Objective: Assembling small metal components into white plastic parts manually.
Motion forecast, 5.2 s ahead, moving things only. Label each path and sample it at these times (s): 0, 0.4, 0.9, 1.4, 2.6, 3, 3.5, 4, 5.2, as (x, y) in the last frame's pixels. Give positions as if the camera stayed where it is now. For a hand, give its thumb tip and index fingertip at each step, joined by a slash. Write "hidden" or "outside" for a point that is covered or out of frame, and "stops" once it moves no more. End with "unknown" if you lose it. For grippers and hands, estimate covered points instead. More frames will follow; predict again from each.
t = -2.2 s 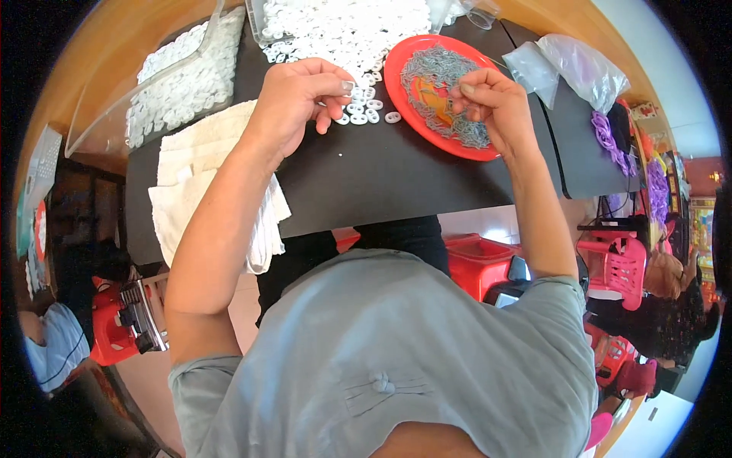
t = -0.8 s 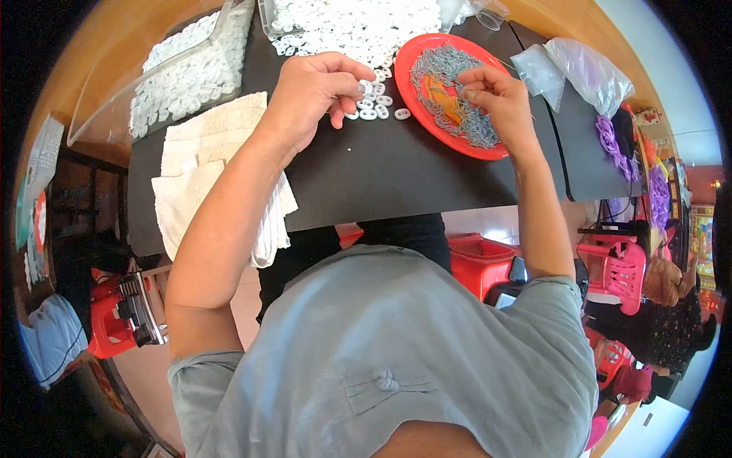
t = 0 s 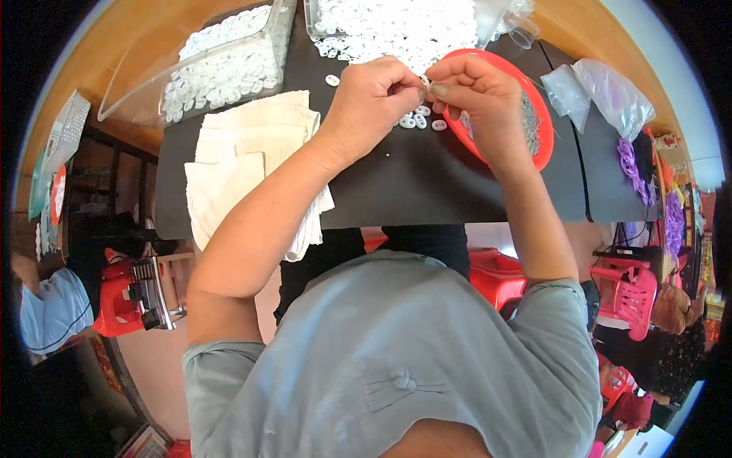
left hand: (417, 96)/(417, 93) (418, 101)/(419, 102) (417, 85)/(418, 93) (395, 68)/(402, 78) (384, 59)/(385, 64) (389, 62)/(386, 68) (392, 65)/(389, 74) (387, 66)/(384, 76) (386, 74)/(382, 85)
right hand: (439, 87)/(430, 76) (446, 102)/(440, 89) (459, 90)/(456, 79) (418, 71)/(414, 66) (409, 56)/(405, 56) (404, 64)/(405, 65) (406, 63)/(410, 62) (397, 64)/(397, 63) (399, 73)/(399, 68)

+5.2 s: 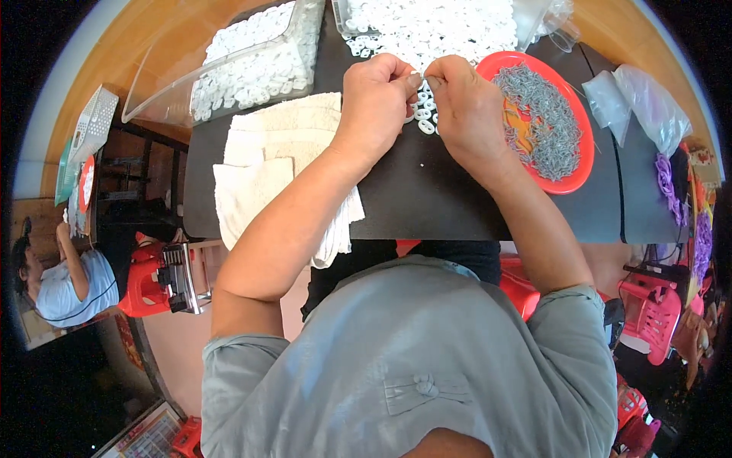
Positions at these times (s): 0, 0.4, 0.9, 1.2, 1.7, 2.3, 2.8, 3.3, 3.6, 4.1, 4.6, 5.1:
white oval plastic part: (421, 74) (420, 77) (367, 29) (374, 26) (378, 26) (376, 26) (382, 33) (386, 35) (387, 39) (392, 47) (397, 51) (420, 58)
white oval plastic part: hidden hidden hidden hidden hidden (399, 68) (379, 94) (383, 97) (380, 103) (387, 110) (386, 106) (443, 56)
left hand: (421, 77)/(417, 90) (417, 78)/(417, 91) (363, 31)/(367, 40) (365, 29)/(370, 38) (377, 30)/(381, 37) (368, 28)/(375, 31) (369, 35)/(389, 37) (366, 33)/(394, 37) (374, 39)/(393, 43) (379, 47)/(392, 52) (383, 50)/(398, 56) (417, 60)/(415, 69)
right hand: (435, 77)/(435, 72) (429, 77)/(429, 76) (436, 71)/(434, 62) (422, 86)/(415, 83) (401, 85)/(402, 80) (402, 84)/(394, 64) (384, 101)/(378, 88) (391, 104)/(381, 90) (392, 107)/(382, 93) (400, 104)/(386, 91) (393, 105)/(391, 97) (452, 55)/(443, 60)

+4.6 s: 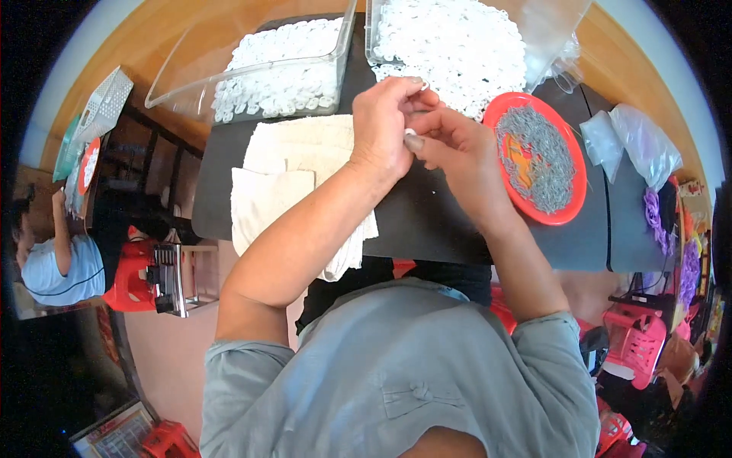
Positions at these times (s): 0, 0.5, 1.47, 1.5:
white oval plastic part: (424, 85) (445, 94) (452, 96) (452, 96)
white oval plastic part: (409, 134) (465, 95) stops
left hand: (413, 82)/(424, 89) (443, 96)/(439, 103) (447, 97)/(449, 105) (447, 98)/(450, 105)
right hand: (416, 134)/(414, 127) (473, 95)/(464, 97) stops

